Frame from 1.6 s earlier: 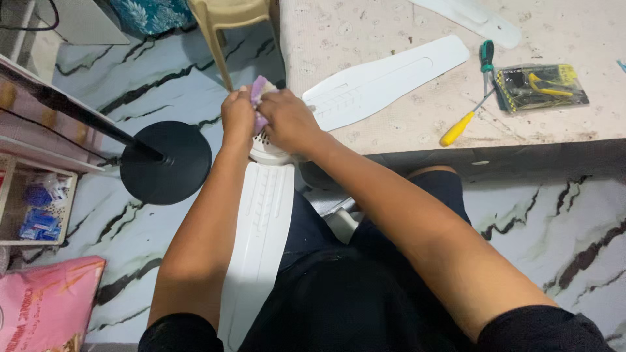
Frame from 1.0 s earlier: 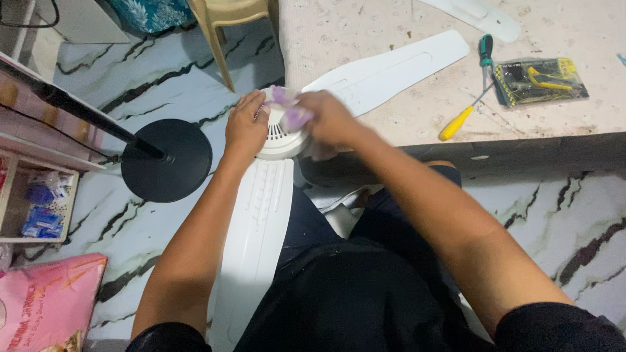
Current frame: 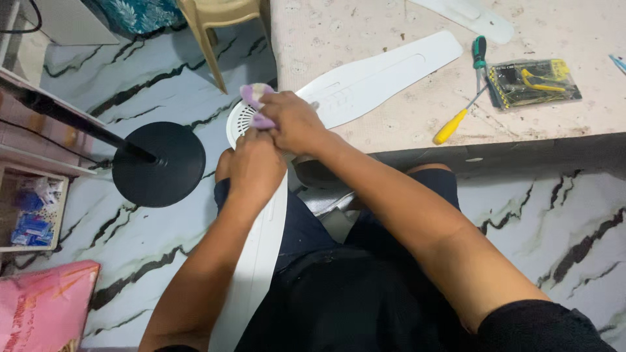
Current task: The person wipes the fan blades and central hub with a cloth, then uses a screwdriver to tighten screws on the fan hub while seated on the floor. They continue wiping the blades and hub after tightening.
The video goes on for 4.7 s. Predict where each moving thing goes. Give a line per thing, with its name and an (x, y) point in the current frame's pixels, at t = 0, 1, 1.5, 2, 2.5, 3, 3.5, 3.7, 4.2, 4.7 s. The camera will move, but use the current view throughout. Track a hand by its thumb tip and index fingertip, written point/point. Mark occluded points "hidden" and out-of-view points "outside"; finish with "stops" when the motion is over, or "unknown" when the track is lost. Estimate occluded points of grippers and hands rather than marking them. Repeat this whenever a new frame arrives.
white ceiling fan: (265, 126) (271, 129) (269, 130) (270, 129) (272, 130) (268, 130) (266, 131) (269, 132) (262, 111) (278, 86)
purple and white striped cloth: (259, 105) (324, 99) (337, 92) (316, 115) (341, 107) (324, 107) (321, 99) (319, 85) (287, 73) (304, 54)
left hand: (273, 149)/(271, 137) (314, 144)/(288, 108) (308, 153)/(286, 106) (298, 156)/(291, 105) (300, 160)/(297, 105) (290, 154)/(291, 102) (292, 150)/(289, 101) (285, 144)/(283, 94) (267, 110)/(267, 77) (269, 78)/(274, 44)
right hand: (272, 131)/(259, 114) (326, 127)/(323, 110) (346, 108)/(343, 97) (320, 136)/(318, 123) (342, 119)/(340, 104) (324, 123)/(333, 101) (320, 111)/(325, 80) (314, 105)/(319, 70) (296, 98)/(302, 65) (293, 65)/(332, 49)

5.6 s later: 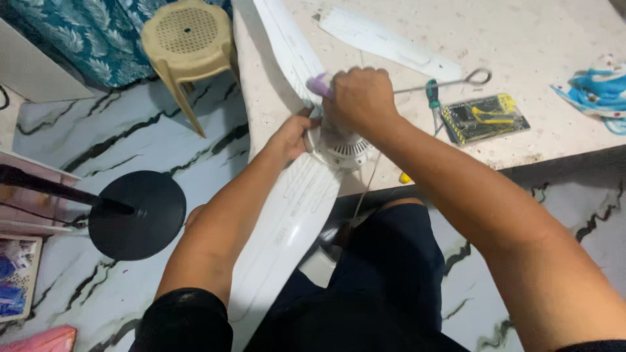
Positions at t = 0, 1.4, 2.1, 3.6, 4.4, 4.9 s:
purple and white striped cloth: (325, 94) (288, 174) (295, 174) (298, 173) (303, 171) (290, 203)
left hand: (318, 121)/(314, 104) (283, 177)/(278, 172) (287, 180)/(287, 176) (282, 152)/(278, 154) (292, 169)/(295, 161) (281, 203)/(279, 202)
right hand: (333, 98)/(349, 97) (298, 208)/(286, 191) (299, 200)/(290, 186) (311, 199)/(303, 179) (299, 207)/(295, 190) (298, 229)/(289, 216)

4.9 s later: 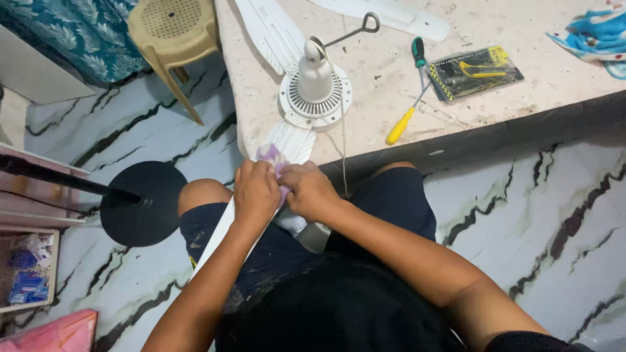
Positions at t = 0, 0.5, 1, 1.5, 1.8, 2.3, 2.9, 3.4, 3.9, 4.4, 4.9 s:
white ceiling fan: (315, 94) (315, 94) (315, 94) (312, 100) (311, 100) (314, 101) (314, 98) (310, 107) stops
purple and white striped cloth: (276, 167) (299, 148) (370, 94) (370, 85) (380, 68) (385, 78) stops
left hand: (271, 172)/(269, 171) (301, 147)/(291, 124) (331, 122)/(329, 110) (311, 113)/(292, 88) (317, 114)/(289, 80) (325, 108)/(300, 69) (330, 113)/(313, 72) (329, 130)/(310, 89) (324, 136)/(309, 92) (322, 135)/(306, 91) (335, 132)/(311, 87)
right hand: (289, 194)/(279, 182) (309, 156)/(299, 139) (387, 102)/(381, 92) (376, 96)/(379, 83) (374, 101)/(382, 80) (363, 130)/(367, 125) (389, 126)/(395, 125) (370, 132)/(374, 130) (351, 128)/(353, 125) (350, 132)/(353, 127) (337, 144)/(339, 139)

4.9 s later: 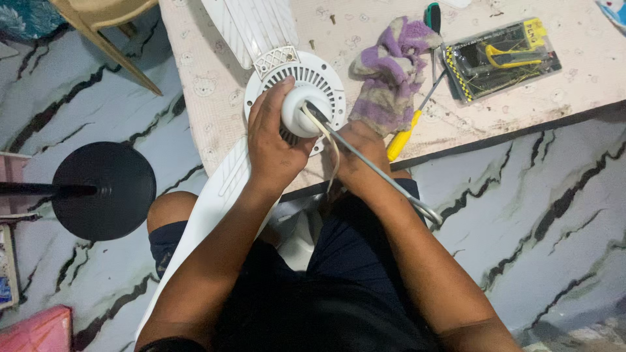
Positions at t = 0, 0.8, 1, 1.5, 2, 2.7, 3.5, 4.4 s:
white ceiling fan: (295, 104) (292, 92) (295, 87) (291, 89) (287, 86) stops
yellow-handled screwdriver: (414, 119) (428, 108) (432, 104) (430, 103) (433, 111) (416, 82) (406, 95) (406, 95)
dark green screwdriver: (451, 78) (451, 78) (451, 78) (451, 78) (451, 78) (451, 78) (446, 51) (453, 42)
left hand: (324, 134)/(289, 81) (313, 108)/(271, 49) (316, 102)/(273, 43) (309, 110)/(261, 60) (368, 157)/(374, 129) (360, 150)/(362, 124) (390, 129)/(397, 103) (395, 131)/(400, 106)
right hand: (327, 147)/(330, 140) (385, 123)/(398, 107) (390, 122)/(404, 103) (389, 127)/(407, 100) (398, 122)/(424, 91) (393, 108)/(397, 85) (421, 72)/(429, 77) (436, 72)/(444, 62)

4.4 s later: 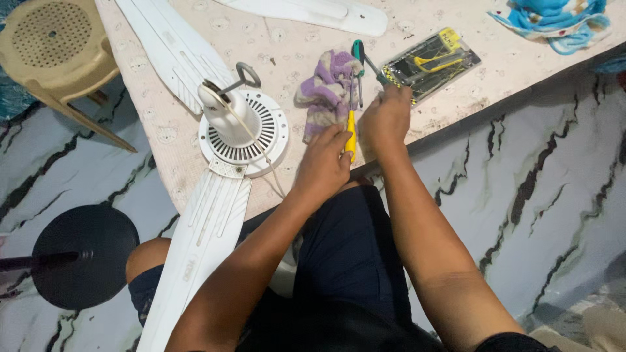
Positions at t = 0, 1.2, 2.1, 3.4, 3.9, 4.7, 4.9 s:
white ceiling fan: (243, 131) (243, 131) (244, 122) (258, 128) stops
dark green screwdriver: (379, 76) (288, 169) (272, 142) hidden hidden hidden hidden
left hand: (349, 156)/(349, 133) (288, 184)/(287, 156) (266, 162)/(248, 143) (282, 129)/(246, 96) (284, 128)/(252, 100) (284, 133)/(248, 99) (285, 127)/(252, 99)
right hand: (377, 100)/(382, 91) (296, 160)/(302, 151) (281, 128)/(281, 110) (286, 137)/(295, 131) (282, 146)/(285, 139) (290, 151)/(291, 143) (293, 151)/(282, 148)

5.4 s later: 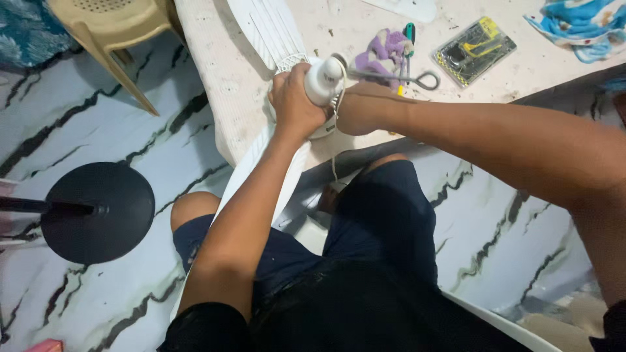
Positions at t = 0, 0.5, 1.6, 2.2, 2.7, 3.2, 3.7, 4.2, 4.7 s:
right hand: (348, 117)/(350, 119) (348, 127)/(345, 127) (350, 123)/(355, 121) (347, 128)/(347, 124) (346, 132)/(347, 130) (345, 110)/(350, 111) (348, 119)/(347, 116) (349, 134)/(349, 128) (346, 132)/(348, 123)

